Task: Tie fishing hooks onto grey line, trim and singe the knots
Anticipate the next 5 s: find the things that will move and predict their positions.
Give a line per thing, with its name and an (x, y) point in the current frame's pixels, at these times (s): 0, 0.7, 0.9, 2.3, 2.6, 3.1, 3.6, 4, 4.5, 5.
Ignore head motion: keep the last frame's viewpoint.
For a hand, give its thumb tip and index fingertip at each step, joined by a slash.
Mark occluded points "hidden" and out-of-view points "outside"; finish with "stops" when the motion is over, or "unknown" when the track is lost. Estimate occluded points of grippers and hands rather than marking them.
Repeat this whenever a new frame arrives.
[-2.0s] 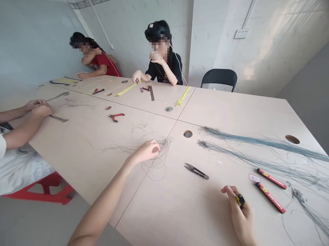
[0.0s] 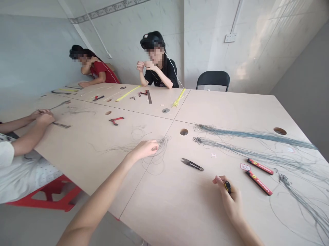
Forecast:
yellow and black lighter: (227, 187) (227, 187) (227, 187) (177, 142) (193, 132) (194, 136) (198, 134) (190, 140) (185, 144) (185, 145)
grey line strand with hook: hidden hidden hidden (163, 144) (170, 137) (171, 139) (173, 140) (172, 146) stops
left hand: (154, 150)/(155, 153) (155, 149)/(154, 153) (154, 149)/(153, 153) (164, 149)/(167, 146) (162, 147)/(159, 152) (159, 148)/(159, 151) (157, 146)/(156, 148) (166, 147)/(166, 149) (172, 147)/(173, 148) (170, 146)/(169, 148)
right hand: (216, 177)/(215, 186) (216, 177)/(215, 186) (216, 177)/(215, 186) (164, 141)/(164, 143) (178, 129)/(177, 131) (183, 132)/(181, 135) (188, 133)/(189, 135) (177, 143)/(178, 146) (169, 146)/(175, 151) (169, 148)/(173, 152)

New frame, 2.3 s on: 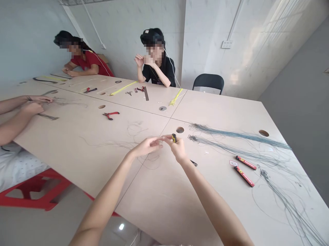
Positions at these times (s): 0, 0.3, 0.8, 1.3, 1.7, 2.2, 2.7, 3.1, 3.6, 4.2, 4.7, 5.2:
yellow and black lighter: (174, 139) (191, 129) (190, 134) (195, 132) (187, 137) (182, 140) (182, 141) (180, 142) (181, 141) (185, 138) (183, 140) (181, 143)
grey line strand with hook: (161, 139) (168, 133) (169, 136) (170, 137) (170, 142) (171, 142) (169, 142) (168, 144) (170, 142) (173, 139) (173, 139) (171, 141)
left hand: (162, 144)/(164, 143) (159, 142)/(156, 148) (157, 143)/(156, 147) (154, 142)/(153, 144) (165, 142)/(164, 144) (170, 143)/(171, 143) (168, 141)/(167, 144) (166, 141)/(165, 146) (169, 142)/(167, 146) (174, 142)/(171, 144) (168, 139)/(173, 140) (170, 139)/(169, 143)
right hand: (163, 137)/(162, 139) (177, 125)/(175, 128) (181, 130)/(178, 132) (185, 130)/(186, 133) (175, 139)/(176, 142) (168, 141)/(173, 146) (168, 143)/(171, 147) (170, 143)/(171, 146) (172, 142)/(173, 144) (174, 137)/(172, 140) (174, 139)/(173, 142) (174, 142)/(173, 145)

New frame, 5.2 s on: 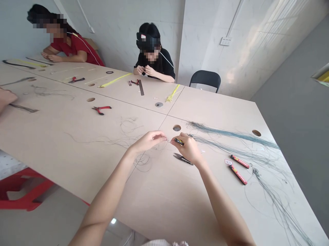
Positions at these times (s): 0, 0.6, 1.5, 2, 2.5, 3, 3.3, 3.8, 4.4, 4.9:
yellow and black lighter: (179, 142) (185, 138) (188, 137) (218, 133) (275, 133) (276, 131) (245, 138) (233, 135) (232, 133) (235, 130)
grey line strand with hook: (169, 141) (171, 136) (174, 133) (189, 130) (234, 122) (233, 120) (219, 126) (210, 124) (209, 127) (211, 124)
left hand: (168, 138)/(166, 143) (165, 136)/(161, 140) (151, 134)/(150, 136) (164, 144)/(165, 140) unknown
right hand: (172, 141)/(170, 144) (176, 136)/(174, 138) (181, 134)/(179, 136) (201, 125)/(198, 128) (257, 119)/(256, 122) (251, 120)/(250, 124) (223, 129)/(219, 129) (214, 127)/(211, 126) (213, 127)/(215, 133) (214, 123)/(214, 131)

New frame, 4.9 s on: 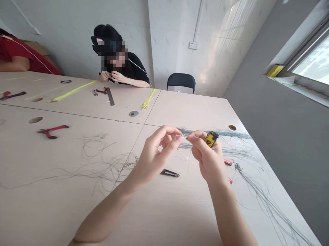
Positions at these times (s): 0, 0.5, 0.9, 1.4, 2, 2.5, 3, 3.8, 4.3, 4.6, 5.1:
yellow and black lighter: (210, 140) (208, 142) (206, 144) (205, 145) (203, 146) (203, 150) (205, 146) (197, 144) (190, 146) stops
grey line strand with hook: (185, 137) (186, 143) (182, 141) (180, 144) (177, 145) (177, 146) (181, 143) (180, 136) stops
left hand: (181, 135)/(180, 137) (188, 147)/(187, 158) (179, 141)/(175, 146) (175, 141)/(180, 139) (175, 142)/(178, 144) (174, 144)/(171, 149) (180, 142)/(173, 155) (178, 132)/(176, 143) (180, 136)/(180, 146) stops
right hand: (187, 135)/(190, 144) (185, 136)/(187, 144) (184, 139)/(187, 148) (182, 142)/(185, 150) (179, 144)/(181, 151) (179, 146)/(183, 153) (183, 141)/(186, 150) (194, 130)/(187, 140) (189, 129)/(186, 150) stops

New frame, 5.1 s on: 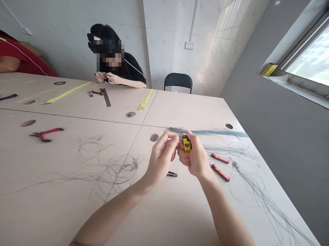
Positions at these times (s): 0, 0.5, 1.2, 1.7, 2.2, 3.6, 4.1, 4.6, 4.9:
yellow and black lighter: (187, 143) (186, 143) (185, 144) (185, 145) (197, 134) (192, 176) stops
grey line strand with hook: (179, 137) (179, 137) (177, 137) (177, 137) (166, 132) (126, 119) (133, 122) (133, 125) (134, 125)
left hand: (176, 136)/(176, 146) (176, 136)/(176, 146) (173, 136)/(172, 147) (175, 136)/(171, 147) (166, 131)/(162, 142) (125, 123)/(122, 135) (132, 126)/(128, 136) (130, 128)/(128, 141) (132, 128)/(129, 141)

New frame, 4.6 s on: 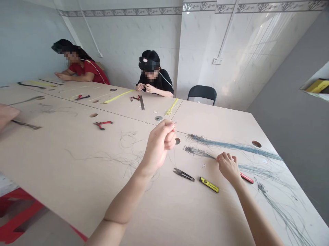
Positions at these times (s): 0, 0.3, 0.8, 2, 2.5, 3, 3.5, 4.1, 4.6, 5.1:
yellow and black lighter: (209, 184) (209, 184) (209, 184) (202, 152) (205, 151) (206, 149) (214, 147) (221, 141) (208, 152) (199, 169)
grey line strand with hook: (176, 123) (176, 123) (176, 123) (190, 137) (197, 142) (196, 142) (193, 139) (194, 139) (138, 112) (179, 129)
left hand: (174, 125)/(171, 133) (174, 125)/(171, 133) (175, 125)/(172, 133) (187, 138)/(186, 149) (193, 141)/(192, 153) (192, 142)/(192, 154) (190, 138)/(188, 148) (190, 139)/(187, 149) (140, 113)/(137, 123) (175, 131)/(171, 141)
right hand: (221, 159)/(217, 161) (218, 160)/(215, 160) (216, 158)/(213, 158) (206, 134)/(200, 161) (203, 138)/(202, 154) (202, 139)/(202, 154) (207, 135)/(194, 145) (197, 140)/(195, 146) (207, 154)/(205, 160) (198, 169)/(195, 165)

